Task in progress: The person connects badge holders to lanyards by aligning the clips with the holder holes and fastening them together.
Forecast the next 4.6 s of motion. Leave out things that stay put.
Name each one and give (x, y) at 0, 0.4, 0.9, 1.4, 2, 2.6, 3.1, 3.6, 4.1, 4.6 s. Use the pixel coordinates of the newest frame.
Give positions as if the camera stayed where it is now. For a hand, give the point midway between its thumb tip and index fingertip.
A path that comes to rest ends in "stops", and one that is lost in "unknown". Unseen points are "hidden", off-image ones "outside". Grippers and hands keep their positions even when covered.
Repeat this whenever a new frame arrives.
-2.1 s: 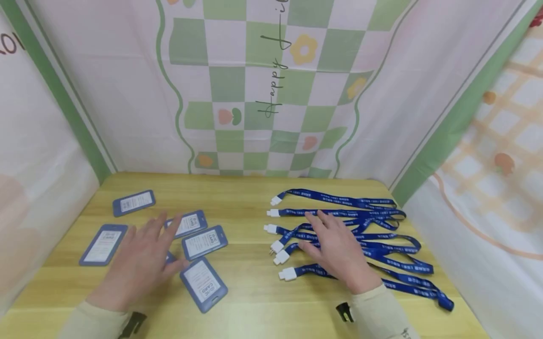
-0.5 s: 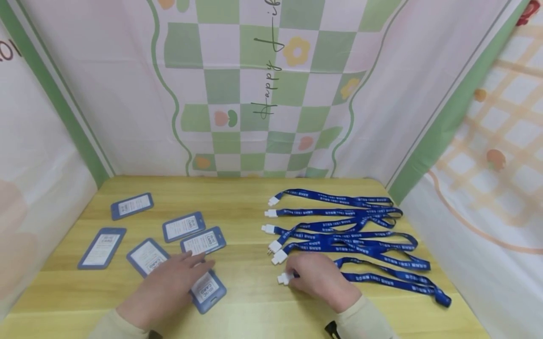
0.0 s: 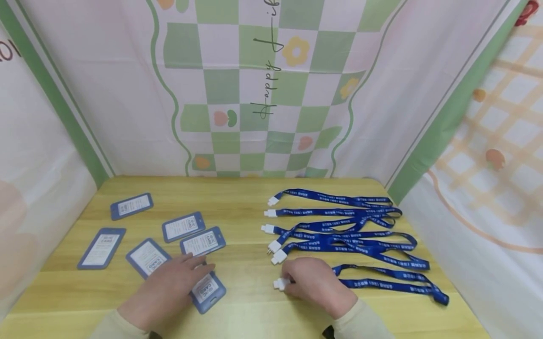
blue badge holder: (204, 287) (204, 288) (204, 288) (207, 288) (210, 288) (215, 289) (218, 291) (219, 292) (222, 294) (225, 294)
blue lanyard with white clip: (366, 283) (363, 288) (360, 292) (357, 296) (356, 296) (354, 297) (352, 298) (351, 299) stops
left hand: (215, 278) (216, 281) (220, 283) (221, 283) (223, 286) (224, 288) (229, 290) (229, 292) (233, 296) (236, 297)
right hand: (296, 285) (294, 290) (290, 293) (288, 293) (287, 293) (284, 294) (283, 293) (281, 291) stops

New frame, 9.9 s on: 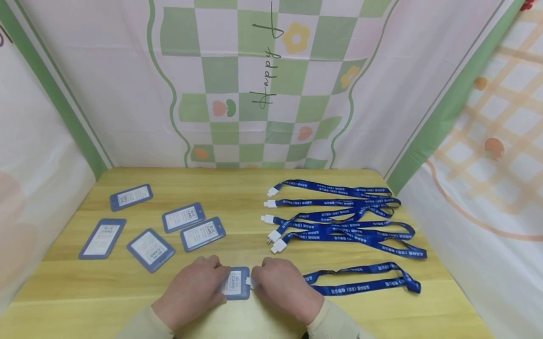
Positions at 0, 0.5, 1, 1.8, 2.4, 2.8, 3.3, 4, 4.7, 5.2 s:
blue badge holder: (228, 282) (228, 283) (228, 283) (228, 284) (227, 283) (227, 284) (226, 285) (224, 288) (222, 293) (221, 298)
right hand: (266, 282) (265, 282) (265, 281) (265, 281) (267, 282) (272, 284) (285, 287) (306, 292) (325, 295) (334, 297)

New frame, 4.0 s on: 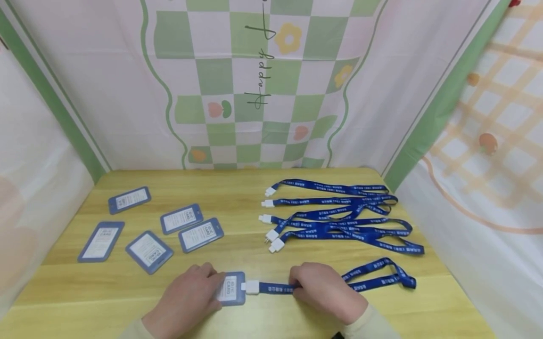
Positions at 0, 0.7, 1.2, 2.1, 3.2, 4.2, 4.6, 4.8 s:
blue badge holder: (222, 288) (220, 293) (219, 298) (220, 303) stops
blue lanyard with white clip: (336, 288) (333, 290) (328, 290) (326, 293) (315, 298) stops
left hand: (236, 290) (234, 297) (233, 303) (233, 307) stops
right hand: (304, 291) (322, 293) (331, 294) (344, 298) (317, 269) (290, 247) stops

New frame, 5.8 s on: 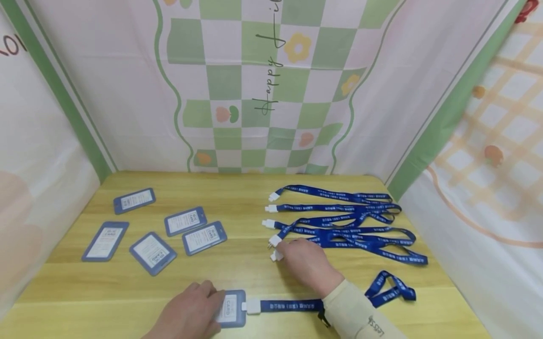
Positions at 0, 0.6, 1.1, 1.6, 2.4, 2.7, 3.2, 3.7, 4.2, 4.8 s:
blue lanyard with white clip: (355, 244) (352, 246) (346, 249) (342, 251) (338, 257) stops
left hand: (235, 315) (235, 315) (234, 315) (234, 315) (235, 314) (234, 314) (232, 282) (224, 249) (220, 237) (220, 238)
right hand: (292, 254) (294, 260) (292, 264) (286, 272) (280, 276) stops

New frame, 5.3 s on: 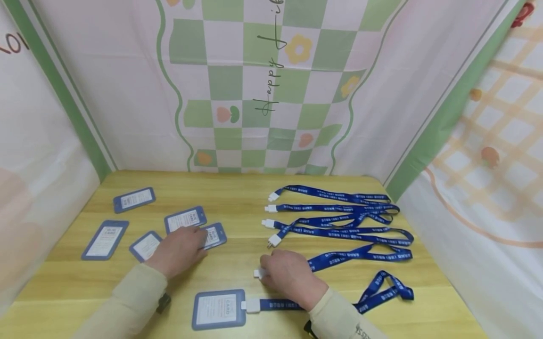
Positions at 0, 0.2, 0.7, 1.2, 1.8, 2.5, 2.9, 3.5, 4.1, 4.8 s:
blue badge holder: (206, 238) (206, 241) (206, 244) (207, 249) (208, 254) (208, 258) (210, 261) (212, 264) stops
left hand: (219, 245) (219, 246) (218, 248) (219, 253) (220, 256) (220, 263) (222, 266) (224, 268) stops

